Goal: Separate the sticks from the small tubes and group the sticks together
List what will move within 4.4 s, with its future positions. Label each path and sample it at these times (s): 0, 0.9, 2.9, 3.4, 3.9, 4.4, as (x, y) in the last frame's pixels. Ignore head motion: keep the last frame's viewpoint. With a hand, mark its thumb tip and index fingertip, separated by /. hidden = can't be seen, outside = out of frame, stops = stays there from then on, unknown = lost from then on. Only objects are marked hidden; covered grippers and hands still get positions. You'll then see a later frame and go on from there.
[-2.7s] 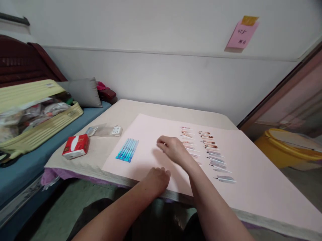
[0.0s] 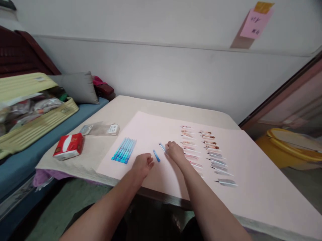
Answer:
pale blue pen grip tube: (164, 148) (163, 147) hidden (129, 137) (132, 138) (135, 138)
thin white ink refill stick: (163, 147) (166, 146) (162, 142) (142, 140) (142, 144) (142, 143)
left hand: (151, 154)/(148, 153) (144, 142)/(143, 141) unknown
right hand: (171, 149)/(168, 147) (170, 151)/(168, 150) (166, 146)/(165, 147) (153, 146)/(151, 149) (154, 147)/(152, 151) (150, 146)/(150, 150)

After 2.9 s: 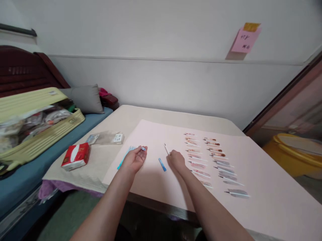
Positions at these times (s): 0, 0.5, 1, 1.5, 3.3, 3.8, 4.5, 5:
pale blue pen grip tube: hidden (135, 146) (139, 147) (141, 148) hidden (137, 150) (149, 162) (148, 162)
thin white ink refill stick: (167, 151) (149, 149) (149, 153) (149, 152) hidden (141, 152) (152, 174) (153, 174)
right hand: (171, 155)/(171, 156) (161, 156)/(158, 158) (161, 157)/(159, 160) (158, 155)/(157, 160) (140, 160)/(139, 161) (155, 151)/(154, 149) (158, 156)/(157, 153) (157, 158)/(156, 156)

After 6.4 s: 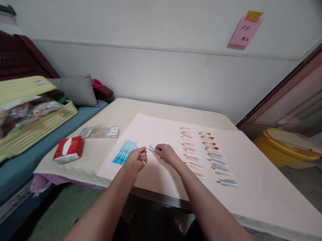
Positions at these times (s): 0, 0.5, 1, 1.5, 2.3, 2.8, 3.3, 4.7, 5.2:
left hand: (146, 148)/(144, 148) (148, 149)/(146, 150) (148, 149)/(145, 149) (148, 148)/(145, 149) (147, 147)/(146, 147) (145, 147)/(144, 149) (145, 150)/(145, 147) (152, 153)/(150, 150) (153, 149)/(150, 148)

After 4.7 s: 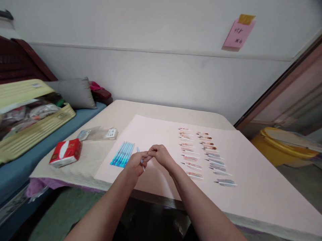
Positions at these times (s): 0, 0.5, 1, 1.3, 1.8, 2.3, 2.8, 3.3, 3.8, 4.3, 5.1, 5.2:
blue pen barrel with clicker: hidden hidden (159, 158) (156, 154) (149, 151) (149, 150) (140, 157) (140, 158) (139, 153) (138, 151) stops
pale blue pen grip tube: (139, 154) (137, 149) (137, 153) (138, 155) (138, 159) (138, 158) (121, 149) (122, 148) (126, 144) (125, 143) (126, 141) (126, 141)
thin white ink refill stick: (144, 169) (142, 166) (141, 164) (141, 164) (141, 165) (140, 164) (131, 154) (131, 154) hidden hidden hidden hidden
left hand: (150, 154)/(148, 152) (150, 150)/(147, 150) (144, 147)/(141, 148) (144, 148)/(142, 149) (145, 148)/(141, 150) (144, 149)/(143, 148) (129, 142)/(129, 141) (129, 140)/(129, 140) (130, 137)/(139, 138) (130, 136)/(139, 136) (132, 135)/(141, 136) (132, 135)/(142, 136)
right hand: (148, 153)/(148, 154) (150, 148)/(152, 152) (161, 152)/(161, 151) (161, 156)/(159, 156) (155, 152)/(153, 152) (155, 151)/(153, 152) (149, 159)/(146, 162) (148, 160)/(145, 163) (148, 158)/(147, 162) (145, 155)/(145, 156) stops

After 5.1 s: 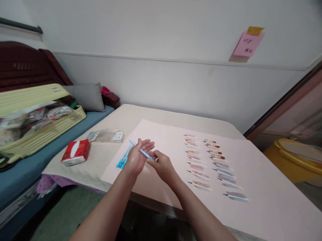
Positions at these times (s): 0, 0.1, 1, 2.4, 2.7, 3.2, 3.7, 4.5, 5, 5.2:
pale blue pen grip tube: (134, 144) (134, 144) (137, 143) (140, 140) (138, 140) stops
left hand: (140, 139)/(149, 140) (140, 139)/(149, 140) (140, 138)/(147, 141) (139, 138)/(141, 140) (141, 139)/(140, 143) (141, 140)/(142, 142) (142, 141)/(142, 142) (139, 141)/(138, 143) (136, 140)/(136, 139) (138, 140)/(138, 140)
right hand: (150, 158)/(151, 160) (150, 158)/(151, 159) (149, 156)/(145, 159) (150, 152)/(146, 153) (149, 153)/(145, 154) (150, 152)/(146, 153) (150, 152)/(146, 155) (160, 145)/(152, 153) (155, 157)/(156, 151) (156, 157)/(155, 150)

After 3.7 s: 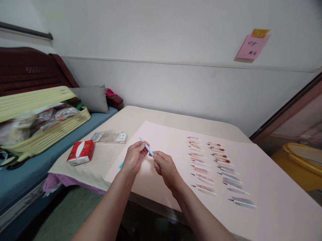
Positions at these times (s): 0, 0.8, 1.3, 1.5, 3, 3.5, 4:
blue pen barrel with clicker: (149, 151) (154, 155) (152, 153) (152, 152) hidden (140, 168) (138, 168)
pale blue pen grip tube: (143, 142) (141, 144) (139, 144) (141, 142) hidden (142, 156) (141, 156)
left hand: (146, 142)/(146, 144) (143, 142)/(142, 144) (140, 141)/(140, 140) (142, 142)/(142, 141) unknown
right hand: (154, 154)/(150, 156) (164, 147)/(155, 155) (159, 158)/(160, 153) (160, 159)/(159, 152) unknown

